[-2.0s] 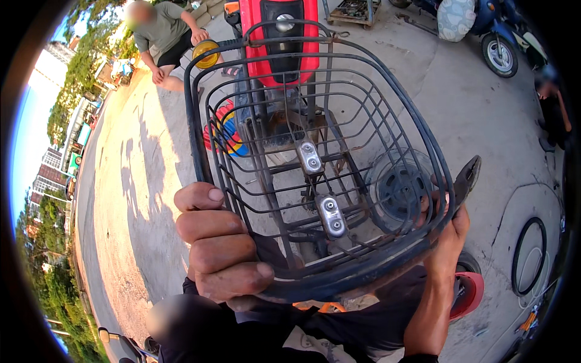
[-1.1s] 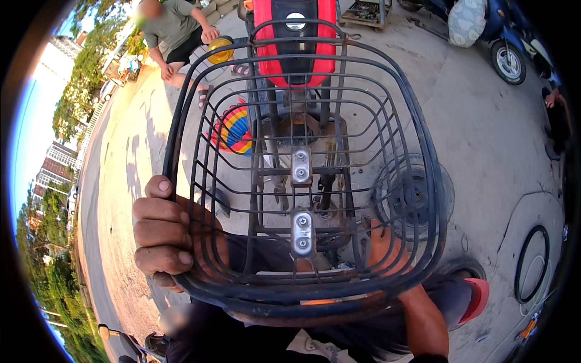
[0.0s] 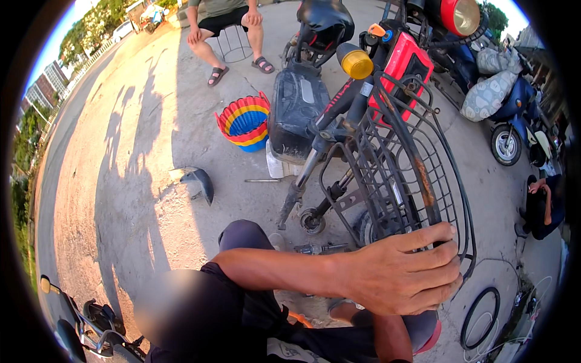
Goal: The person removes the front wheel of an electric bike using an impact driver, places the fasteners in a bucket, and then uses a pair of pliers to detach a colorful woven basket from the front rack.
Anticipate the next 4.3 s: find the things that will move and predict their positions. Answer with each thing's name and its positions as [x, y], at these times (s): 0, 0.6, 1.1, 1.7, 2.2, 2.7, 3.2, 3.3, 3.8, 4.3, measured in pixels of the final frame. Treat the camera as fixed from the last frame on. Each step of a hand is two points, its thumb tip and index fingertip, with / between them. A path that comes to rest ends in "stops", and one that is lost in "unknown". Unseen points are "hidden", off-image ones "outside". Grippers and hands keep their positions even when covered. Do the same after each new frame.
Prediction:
black wire bike basket with front fork assembly: [409, 172] [411, 175] [412, 186] [427, 184] [436, 186] [435, 181] [416, 190] [411, 197] [380, 186] [354, 186]
left hand: [435, 296]/[451, 277] [429, 298]/[445, 279] [376, 320]/[391, 316] [346, 287]/[347, 281] [345, 277]/[348, 271] [341, 192]/[338, 178] [332, 170]/[327, 135] [328, 165]/[324, 131] [308, 145]/[307, 134] [316, 141]/[315, 139]
right hand: [380, 255]/[394, 227] [431, 250]/[433, 221] [448, 239]/[438, 211] [458, 242]/[447, 208] [453, 225]/[439, 205] [439, 210]/[432, 198] [440, 242]/[435, 223] [439, 253]/[432, 229] [386, 277]/[414, 240] [334, 290]/[379, 251]

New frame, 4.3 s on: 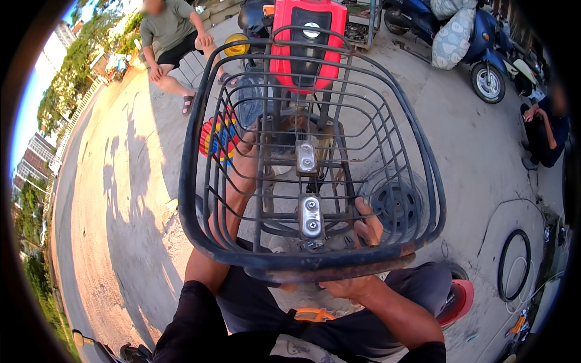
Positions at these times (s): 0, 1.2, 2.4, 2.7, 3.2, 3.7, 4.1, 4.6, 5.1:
black wire bike basket with front fork assembly: [310, 163] [392, 137] [398, 126] [401, 122] [407, 122] [409, 123] [411, 125] [410, 125] [393, 140]
left hand: [268, 133]/[269, 132] [285, 150]/[277, 139] [368, 290]/[371, 284] [357, 292]/[361, 287] [349, 280]/[350, 276] [349, 280]/[350, 274] [347, 281]/[350, 274] [343, 280]/[346, 274] [342, 281]/[344, 275]
right hand: [317, 275]/[353, 223] [444, 212]/[429, 181] [438, 186]/[420, 167] [445, 180]/[426, 162] [443, 172]/[424, 156] [444, 170]/[423, 157] [444, 169]/[425, 156] [444, 172]/[424, 158] [438, 209]/[422, 185]

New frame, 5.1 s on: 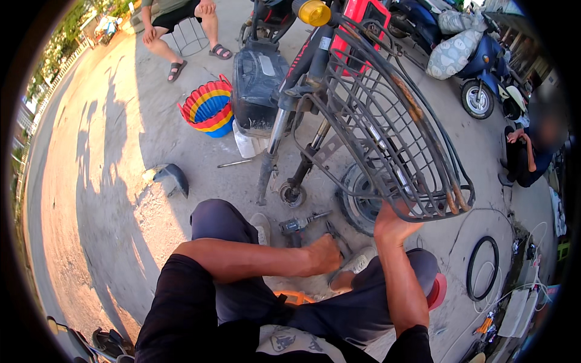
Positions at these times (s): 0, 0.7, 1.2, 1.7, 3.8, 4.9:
black wire bike basket with front fork assembly: [397, 132] [373, 138] [336, 140] [299, 120] [382, 129] [411, 135]
left hand: [327, 264]/[328, 258] [326, 265]/[329, 261] [326, 264]/[328, 259] [312, 267]/[316, 259] unknown
right hand: [432, 200]/[417, 177] [377, 219]/[401, 186] [321, 249]/[370, 195] [280, 259]/[319, 204] [362, 225]/[401, 178] [426, 204]/[416, 179]

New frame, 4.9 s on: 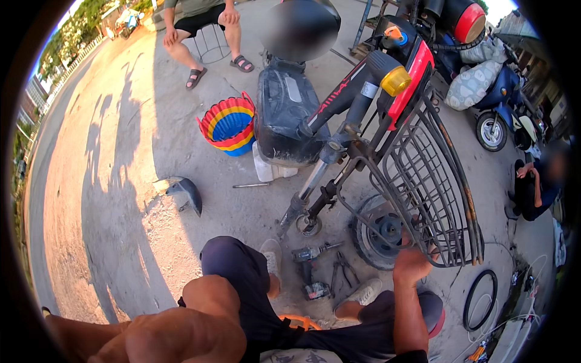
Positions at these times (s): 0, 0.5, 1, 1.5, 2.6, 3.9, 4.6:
black wire bike basket with front fork assembly: [431, 181] [435, 185] [427, 188] [422, 194] [408, 195] [377, 195] [429, 172]
right hand: [437, 250]/[430, 224] [442, 229]/[431, 210] [434, 238]/[424, 219] [430, 253]/[425, 235] [423, 254]/[420, 232] [385, 269]/[384, 252] [429, 229]/[425, 214]

